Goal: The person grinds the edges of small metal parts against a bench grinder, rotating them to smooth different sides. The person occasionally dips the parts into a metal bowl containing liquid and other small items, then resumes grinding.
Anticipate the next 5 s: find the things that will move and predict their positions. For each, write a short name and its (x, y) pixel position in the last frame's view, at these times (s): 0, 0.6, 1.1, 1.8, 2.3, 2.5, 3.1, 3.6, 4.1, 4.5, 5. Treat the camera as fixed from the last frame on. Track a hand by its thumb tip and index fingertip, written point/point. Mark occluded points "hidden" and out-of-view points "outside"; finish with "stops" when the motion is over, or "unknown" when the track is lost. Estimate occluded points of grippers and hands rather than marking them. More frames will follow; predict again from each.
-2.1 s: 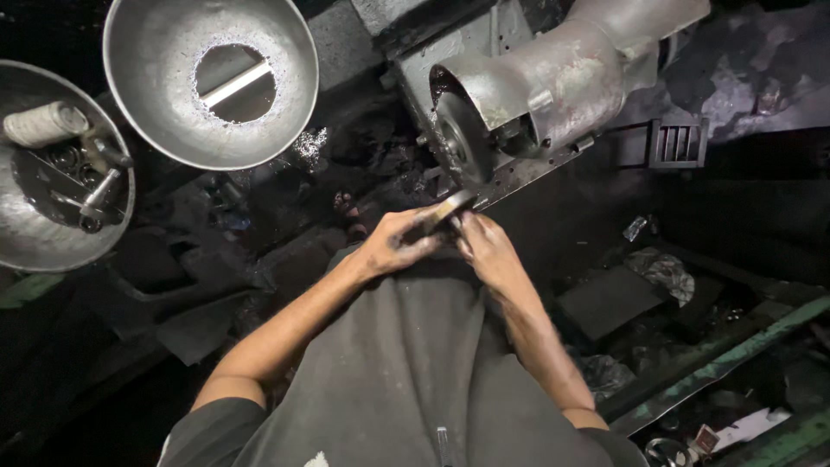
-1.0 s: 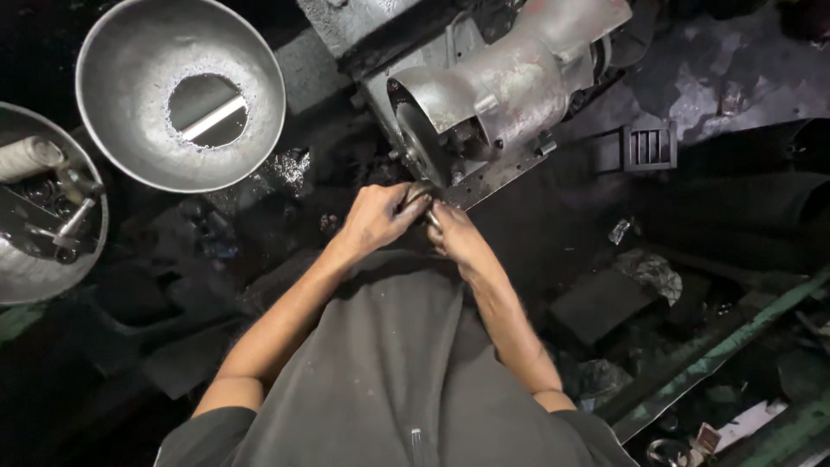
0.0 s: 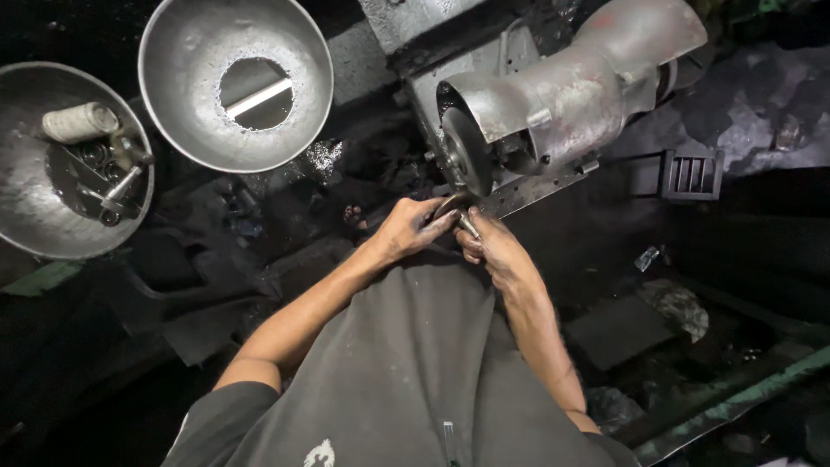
left hand: (452, 216)/(454, 202) (455, 234)/(462, 211) (433, 224)/(432, 208) (456, 200)/(435, 204) (447, 242)/(446, 217) (436, 228)/(438, 208) (465, 207)/(444, 202) (435, 225)/(438, 211) (451, 207)/(446, 200) (465, 202)/(453, 199) (449, 211)/(427, 212)
right hand: (474, 208)/(458, 225) (475, 224)/(464, 239) (465, 205)/(454, 228) (473, 200)/(464, 218) (474, 226)/(459, 240) (466, 208)/(452, 231) (472, 209)/(472, 230) (462, 214)/(454, 229) (465, 210)/(461, 225) stops

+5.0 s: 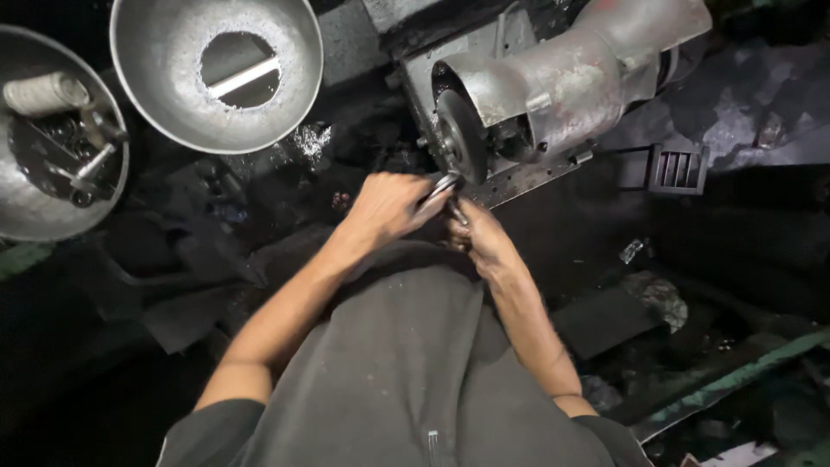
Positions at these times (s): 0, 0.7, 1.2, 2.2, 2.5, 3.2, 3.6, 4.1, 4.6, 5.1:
metal gear disc with shaft: (445, 191) (445, 192) (446, 191) (446, 190) (446, 189) (470, 207) (460, 190) (461, 196) (455, 191) (453, 187)
left hand: (441, 199)/(419, 200) (448, 203)/(442, 184) (449, 205)/(444, 194) (444, 208)/(434, 197) (447, 200)/(442, 181) (459, 213)/(470, 200) (447, 164)/(464, 174) (451, 180)/(463, 179) (449, 176)/(468, 183) (440, 171)/(460, 178)
right hand: (459, 194)/(454, 216) (464, 199)/(462, 221) (463, 196)/(465, 215) (466, 194)/(465, 211) (464, 200)/(459, 215) (483, 210)/(486, 202) (472, 197)/(474, 181) (475, 199)/(479, 185) (473, 195)/(476, 179) (467, 188)/(470, 173)

